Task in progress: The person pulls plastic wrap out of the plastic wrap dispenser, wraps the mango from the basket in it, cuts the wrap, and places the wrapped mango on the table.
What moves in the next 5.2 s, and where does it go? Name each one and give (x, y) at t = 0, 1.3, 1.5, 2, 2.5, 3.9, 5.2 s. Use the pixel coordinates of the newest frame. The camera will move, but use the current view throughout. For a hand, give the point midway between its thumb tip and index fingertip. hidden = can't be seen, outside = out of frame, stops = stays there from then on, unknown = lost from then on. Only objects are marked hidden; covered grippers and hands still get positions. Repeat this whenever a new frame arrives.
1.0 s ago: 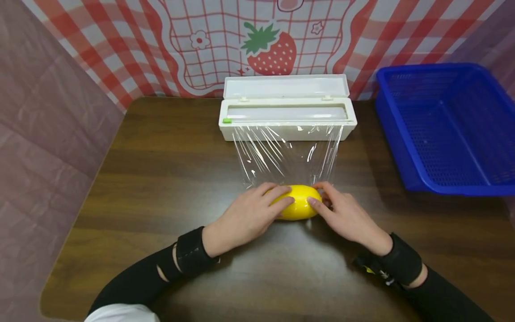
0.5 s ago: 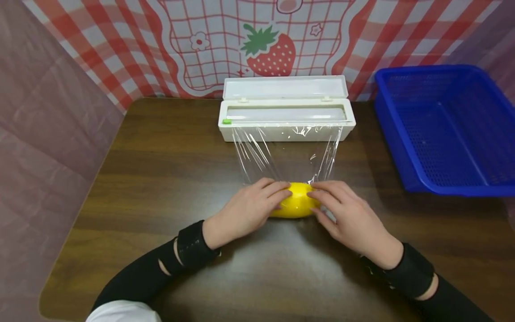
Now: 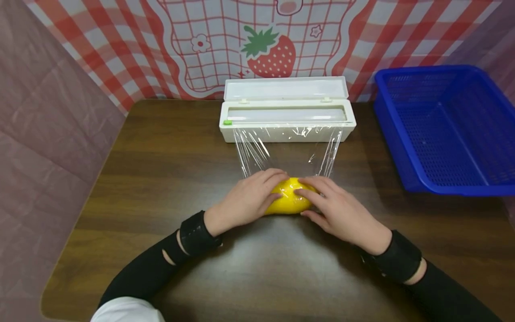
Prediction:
yellow mango: (288, 196) (285, 182) (286, 181) (286, 176) (285, 167) (283, 151) (282, 150)
left hand: (290, 187) (281, 183) (279, 181) (278, 175) (275, 167) (267, 151) (263, 146)
right hand: (303, 203) (301, 184) (301, 182) (304, 176) (307, 164) (306, 143) (310, 140)

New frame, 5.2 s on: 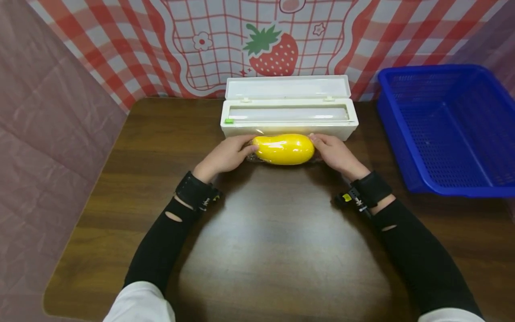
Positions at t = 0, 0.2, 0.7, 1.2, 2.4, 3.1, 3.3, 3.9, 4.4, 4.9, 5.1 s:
clear plastic wrap sheet: (285, 146) (285, 146) (285, 146) (260, 150) stops
left hand: (265, 145) (262, 144) (246, 135) (236, 120) (241, 123) (240, 124) (240, 126) (242, 124) stops
right hand: (312, 139) (313, 138) (323, 130) (286, 114) (230, 122) (233, 124) (234, 126) (235, 126) (243, 123) (250, 122) (251, 122)

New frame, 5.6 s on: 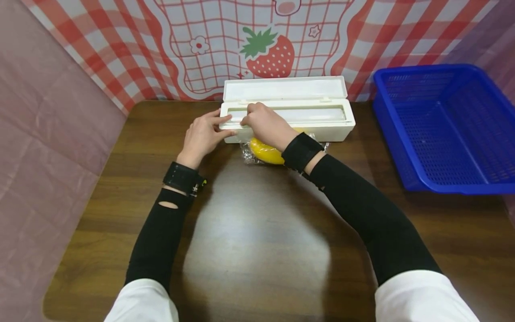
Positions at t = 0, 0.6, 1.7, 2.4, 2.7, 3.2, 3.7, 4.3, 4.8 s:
right hand: (252, 125) (254, 126) (288, 124) (307, 124) (319, 121) (324, 122) (343, 120) (352, 120) (334, 125)

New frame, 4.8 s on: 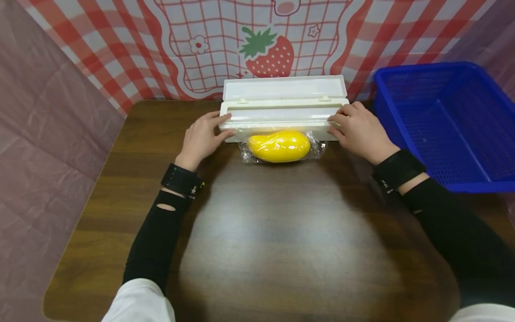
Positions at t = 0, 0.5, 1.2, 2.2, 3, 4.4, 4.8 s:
yellow mango: (279, 146) (279, 146) (281, 146) (282, 149) (280, 164) stops
clear plastic wrap sheet: (282, 144) (281, 144) (281, 144) (282, 147) (280, 164) stops
left hand: (238, 124) (243, 130) (281, 148) (282, 150) (280, 158) (271, 158) (276, 159)
right hand: (334, 126) (323, 131) (290, 146) (290, 150) (289, 161) (291, 165) (295, 165)

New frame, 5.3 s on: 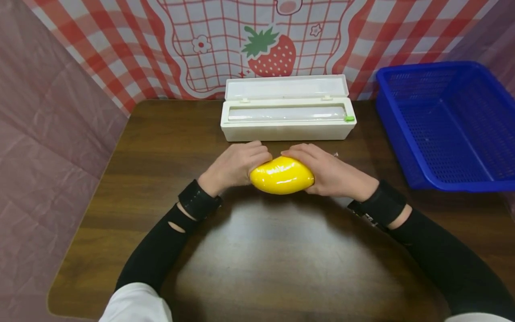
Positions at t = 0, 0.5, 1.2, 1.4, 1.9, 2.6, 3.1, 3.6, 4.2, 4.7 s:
yellow mango: (282, 175) (279, 172) (278, 171) (280, 168) (283, 167) (285, 172) (287, 178) (280, 159) (287, 161) (287, 170)
clear plastic wrap sheet: (282, 175) (279, 172) (278, 171) (280, 168) (283, 167) (285, 172) (287, 178) (285, 158) (287, 161) (287, 170)
left hand: (278, 169) (279, 168) (263, 147) (277, 157) (278, 169) (277, 173) (280, 177) (272, 162) (277, 165) (282, 172)
right hand: (297, 172) (294, 169) (294, 169) (293, 167) (291, 166) (297, 166) (301, 163) (321, 138) (295, 155) (293, 163)

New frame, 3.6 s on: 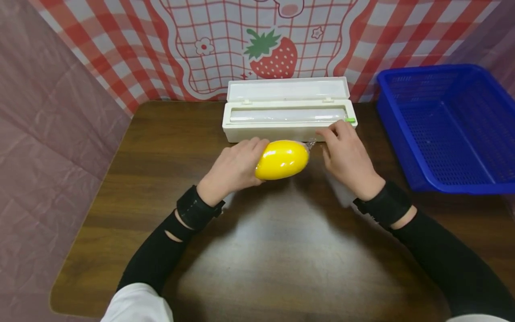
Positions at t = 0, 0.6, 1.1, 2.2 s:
yellow mango: (282, 160) (288, 162) (288, 170) (288, 170)
clear plastic wrap sheet: (286, 158) (288, 162) (288, 170) (288, 170)
left hand: (273, 163) (279, 166) (283, 173) (285, 170)
right hand: (322, 139) (296, 156) (294, 163) (300, 159)

